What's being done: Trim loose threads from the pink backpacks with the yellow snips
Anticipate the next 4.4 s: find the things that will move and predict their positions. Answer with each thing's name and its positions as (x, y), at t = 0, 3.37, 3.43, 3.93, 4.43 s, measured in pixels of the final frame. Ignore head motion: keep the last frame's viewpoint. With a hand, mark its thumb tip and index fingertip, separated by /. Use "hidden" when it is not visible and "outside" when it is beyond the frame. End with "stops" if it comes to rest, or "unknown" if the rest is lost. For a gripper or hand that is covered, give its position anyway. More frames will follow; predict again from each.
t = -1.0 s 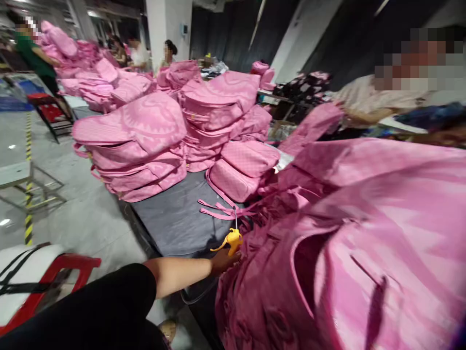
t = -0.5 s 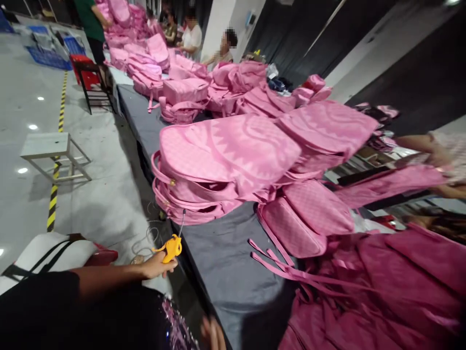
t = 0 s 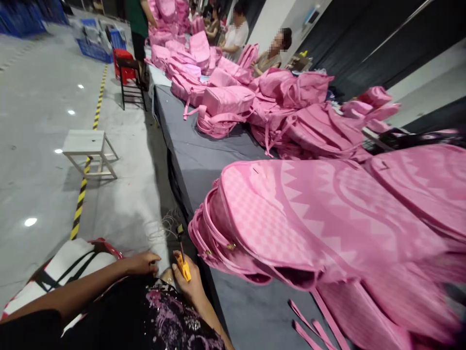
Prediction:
yellow tool with a thin metal tip: (183, 267) (193, 164) (198, 169) (219, 135) (231, 129)
pink patterned backpack: (223, 110) (235, 163) (236, 163) (216, 143) (216, 141)
left hand: (161, 278)/(162, 271) (215, 168)/(229, 171) (213, 166)/(226, 169) (202, 137)/(209, 128) (205, 124)/(203, 131)
right hand: (173, 271)/(172, 262) (193, 161)/(186, 166) (197, 164)/(188, 170) (218, 131)/(217, 140) (220, 128)/(219, 136)

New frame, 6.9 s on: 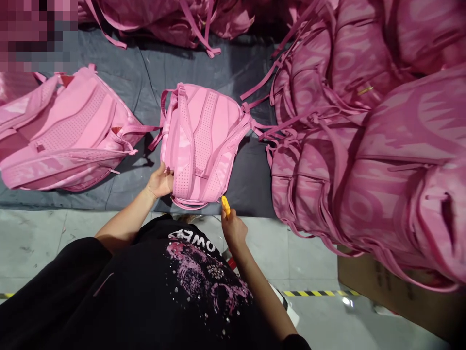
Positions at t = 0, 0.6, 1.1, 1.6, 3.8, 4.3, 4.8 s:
yellow tool with a thin metal tip: (226, 206) (233, 205) (214, 222) hidden (254, 210) hidden hidden
pink patterned backpack: (202, 144) (205, 138) (208, 139) (208, 139) (269, 191) (238, 187) (220, 176)
left hand: (165, 160)/(183, 166) (171, 157)/(193, 165) (175, 155)/(197, 163) (175, 153)/(191, 157) (294, 201)/(260, 201) (235, 156)/(214, 165) (230, 155)/(212, 168)
right hand: (224, 214)/(228, 217) (232, 210)/(234, 213) (214, 233)/(217, 236) unknown

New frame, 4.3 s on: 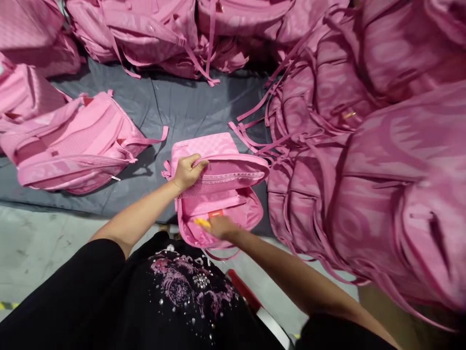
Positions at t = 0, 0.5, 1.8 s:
pink patterned backpack: (216, 190) (200, 179) (225, 180)
left hand: (211, 161)/(197, 170) (207, 160)/(195, 173) (223, 148)/(204, 160)

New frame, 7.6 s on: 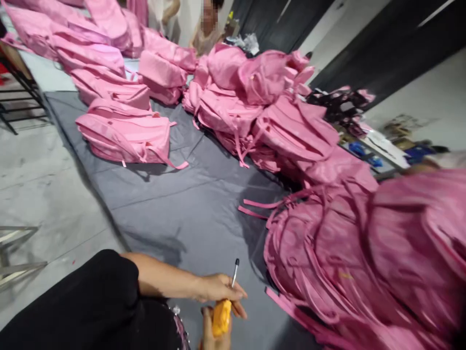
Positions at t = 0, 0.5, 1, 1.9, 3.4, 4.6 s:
yellow tool with a thin metal tip: hidden hidden (221, 312) (242, 256) (190, 342) outside
pink patterned backpack: (125, 134) (130, 130) (208, 219) (211, 227) (227, 246) (232, 240)
left hand: (243, 293)/(247, 296) (150, 163)/(157, 152) (210, 236)/(216, 209) (175, 196)/(178, 214) (184, 211)/(185, 214) (197, 211)/(205, 234)

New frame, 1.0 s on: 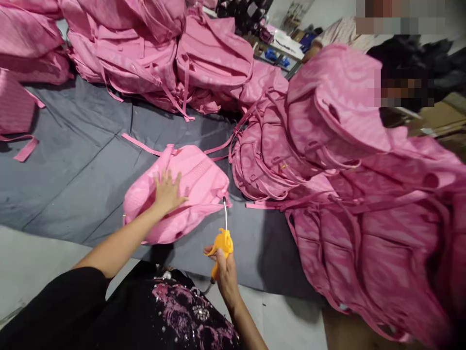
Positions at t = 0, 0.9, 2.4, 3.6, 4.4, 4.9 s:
yellow tool with a thin metal tip: (222, 245) (219, 200) (214, 274) (192, 304) (173, 274) (178, 281)
pink patterned backpack: (176, 193) (185, 196) (205, 201) (204, 195) (208, 202) (179, 192)
left hand: (191, 200)/(184, 175) (141, 188)/(155, 201) (157, 196)/(160, 197) (168, 188)/(186, 201) (184, 223)/(201, 210) (168, 274)/(176, 270)
right hand: (219, 244)/(214, 241) (207, 206)/(212, 220) (212, 283)/(216, 284) (187, 300)/(189, 303) (170, 275)/(173, 276) (174, 285)/(177, 278)

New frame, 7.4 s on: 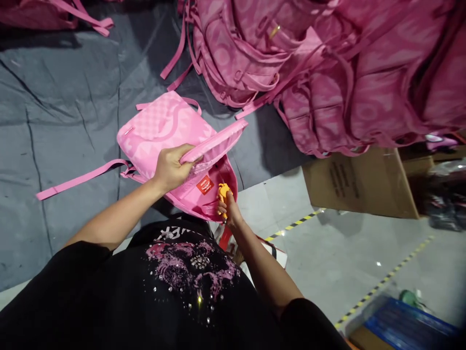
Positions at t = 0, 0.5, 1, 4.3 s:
yellow tool with a thin metal tip: (224, 194) (199, 191) (240, 197) (248, 188)
pink patterned backpack: (178, 154) (179, 150) (187, 153) (309, 166)
left hand: (191, 160)/(200, 158) (206, 162)/(209, 161) (202, 164)/(212, 161) (188, 212)/(171, 194)
right hand: (228, 188)/(219, 199) (198, 182)/(202, 194) (236, 198)/(245, 208) (246, 198)/(240, 191)

